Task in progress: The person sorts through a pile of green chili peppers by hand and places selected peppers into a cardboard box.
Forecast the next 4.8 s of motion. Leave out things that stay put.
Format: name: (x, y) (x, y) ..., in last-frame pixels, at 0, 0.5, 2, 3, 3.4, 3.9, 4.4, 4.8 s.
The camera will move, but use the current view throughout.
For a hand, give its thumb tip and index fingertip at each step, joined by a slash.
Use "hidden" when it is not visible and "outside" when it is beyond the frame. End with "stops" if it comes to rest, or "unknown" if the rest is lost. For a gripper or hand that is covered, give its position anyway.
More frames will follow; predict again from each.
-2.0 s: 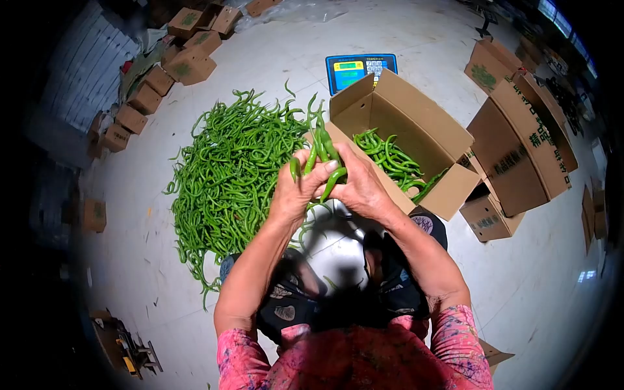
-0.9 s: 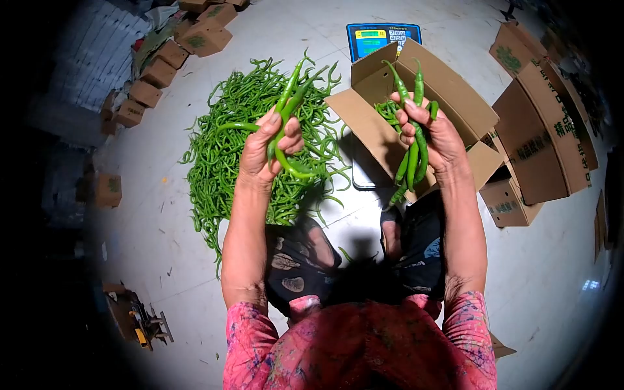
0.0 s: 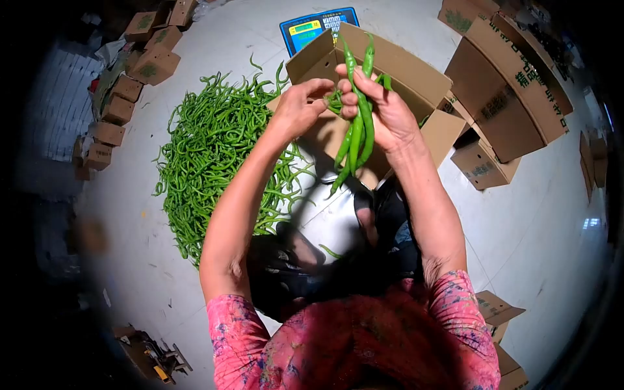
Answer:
bunch of long green chili peppers: (360, 115) (317, 123) (271, 141) (313, 119) (332, 108) (371, 130) hidden hidden
left hand: (329, 102)/(330, 89) (317, 150)/(323, 134) (276, 148)/(282, 147) (304, 161)/(286, 128) (264, 148)/(274, 140) (240, 147)/(246, 134) (202, 222)/(206, 231) (246, 242)/(243, 239)
right hand: (362, 72)/(341, 70) (311, 97)/(305, 91) (308, 92)/(310, 101) (301, 104)/(293, 97) (323, 96)/(310, 77) (365, 117)/(365, 97) (303, 177)/(291, 163) (309, 189)/(295, 176)

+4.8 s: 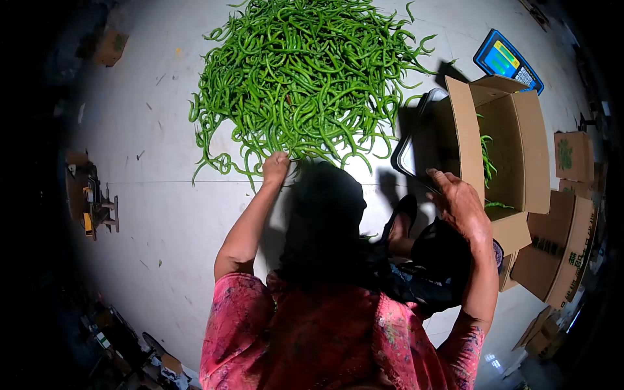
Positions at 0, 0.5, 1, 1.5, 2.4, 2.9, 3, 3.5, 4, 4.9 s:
large handful of green chili peppers: hidden hidden hidden hidden (308, 73) (318, 94) (314, 78) (318, 54) (435, 127) (415, 133)
left hand: (284, 158)/(282, 153) (294, 122)/(291, 118) (316, 106)/(308, 101) (331, 110)/(320, 101) (310, 82)/(312, 78) (307, 100)/(309, 86) (308, 92)/(309, 75) (326, 66)/(330, 47) (431, 153)/(443, 112) (427, 126)/(430, 122)
right hand: (437, 196)/(435, 173) (434, 195)/(430, 168) (437, 196)/(433, 168) (439, 196)/(436, 169) (446, 191)/(436, 159) (452, 193)/(445, 165) (454, 197)/(447, 168) (447, 194)/(447, 174) (473, 170)/(482, 131) (467, 196)/(464, 179)

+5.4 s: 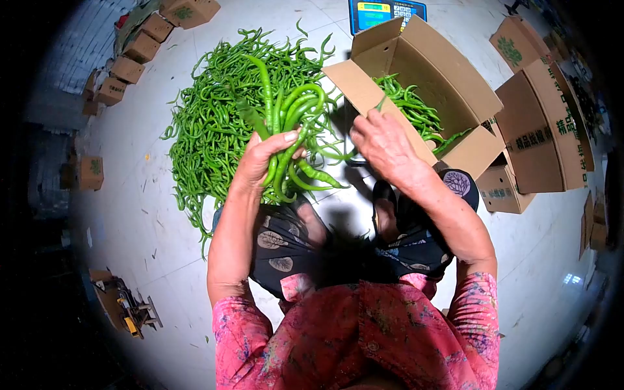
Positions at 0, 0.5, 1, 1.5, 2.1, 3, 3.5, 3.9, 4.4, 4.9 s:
large handful of green chili peppers: (283, 135) (237, 133) (267, 127) (288, 119) (304, 124) (298, 129) (326, 132) (369, 121) (366, 117) (386, 103)
single curved green chili pepper: (365, 132) (376, 84) hidden hidden hidden hidden hidden hidden hidden hidden
slender green chili peppers: hidden hidden (307, 144) (318, 109) (339, 110) (431, 80) hidden hidden hidden hidden
few curled green chili peppers: hidden hidden hidden hidden hidden hidden hidden (310, 110) (352, 157) (294, 127)
left hand: (294, 132)/(300, 122) (222, 119)/(236, 103) (262, 110)/(273, 105) (289, 104)/(300, 99) (317, 123)/(321, 104) (309, 128)/(313, 107) (327, 119)/(327, 101) (320, 129)/(324, 109) (343, 147)/(352, 125) (294, 115)/(308, 103)
right hand: (366, 146)/(362, 137) (399, 109)/(390, 102) (366, 113)/(362, 107) (321, 148)/(320, 143) (333, 124)/(325, 117) (427, 79)/(440, 67) (315, 152)/(308, 135) (350, 110)/(345, 104) (349, 124)/(345, 108) (364, 113)/(368, 106)

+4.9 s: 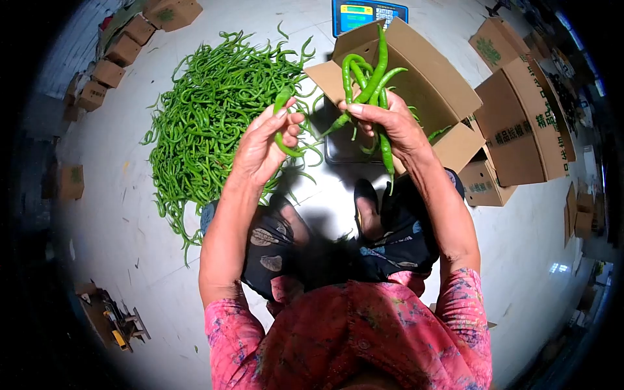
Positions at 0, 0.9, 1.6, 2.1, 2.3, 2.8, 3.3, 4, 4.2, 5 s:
large handful of green chili peppers: (372, 99) (338, 110) (397, 108) (440, 110) (452, 109) (448, 108) (423, 104) (417, 95) (413, 95) (426, 89)
few curled green chili peppers: (281, 125) (283, 115) (294, 118) (296, 128) (324, 80) hidden hidden hidden hidden hidden
small handful of twisted green chili peppers: hidden hidden hidden hidden hidden hidden hidden (300, 115) (299, 114) (258, 52)
left hand: (281, 113)/(294, 101) (274, 102)/(278, 96) (285, 103)/(296, 98) (278, 88)/(292, 89) (311, 40)/(323, 43) (277, 124)/(283, 129) (315, 140)/(306, 137) (307, 117)/(307, 116) (305, 112)/(306, 113) (263, 48)/(265, 48)
right hand: (352, 109)/(355, 103) (326, 137)/(328, 125) (388, 94)/(375, 81) (443, 81)/(428, 64) (457, 81)/(445, 63) (455, 84)/(440, 66) (434, 84)/(426, 75) (424, 85)/(424, 85) (422, 84)/(422, 86) (438, 84)/(423, 79)

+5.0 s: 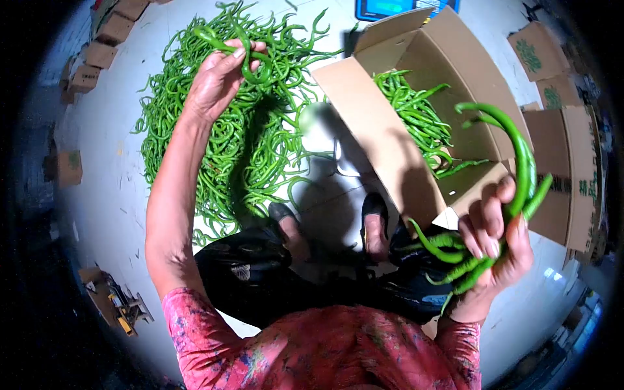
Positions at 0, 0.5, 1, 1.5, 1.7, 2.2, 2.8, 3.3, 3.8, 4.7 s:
large handful of green chili peppers: (502, 214) (502, 217) (415, 207) (370, 178) (359, 188) (383, 177) (396, 176) (374, 163) (365, 231) (385, 221)
left hand: (243, 47)/(248, 46) (459, 153)/(445, 144) (401, 225)/(400, 189) (328, 186)/(324, 164) (316, 177)/(302, 158) (356, 201)/(357, 180) (390, 225)/(367, 157) (366, 195)/(362, 151) (354, 244)/(387, 210) (363, 228)/(391, 210)
right hand: (523, 220)/(505, 187) (534, 184)/(515, 156) (410, 190)/(396, 148) (388, 187)/(371, 129) (398, 187)/(378, 128) (422, 161)/(402, 124) (387, 169)/(374, 136) (352, 202)/(352, 139) (374, 215)/(350, 190) (406, 177)/(375, 149)

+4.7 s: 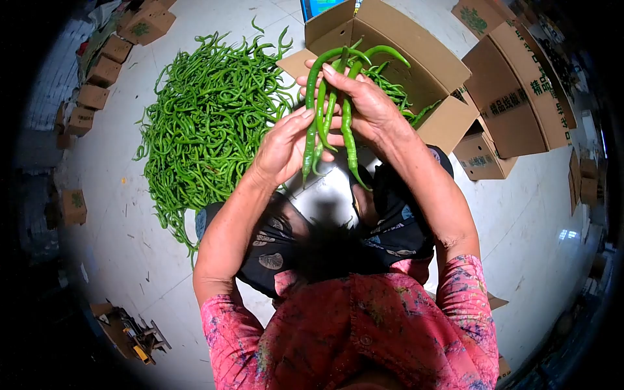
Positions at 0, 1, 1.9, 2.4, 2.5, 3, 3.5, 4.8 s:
large handful of green chili peppers: (330, 109) (317, 32) hidden hidden hidden hidden hidden hidden
left hand: (311, 109)/(334, 105) (318, 51)/(318, 44) (233, 162)/(231, 155) (230, 232)/(232, 229) (221, 223)/(223, 220) (236, 186)/(228, 171) (240, 166)/(236, 155) (235, 103)/(213, 108)
right hand: (326, 70)/(310, 69) (318, 187)/(319, 170) (328, 171)/(321, 156) (317, 168)/(303, 148) (318, 167)/(303, 147) (313, 173)/(301, 153) (312, 171)/(297, 151) (324, 167)/(307, 142)

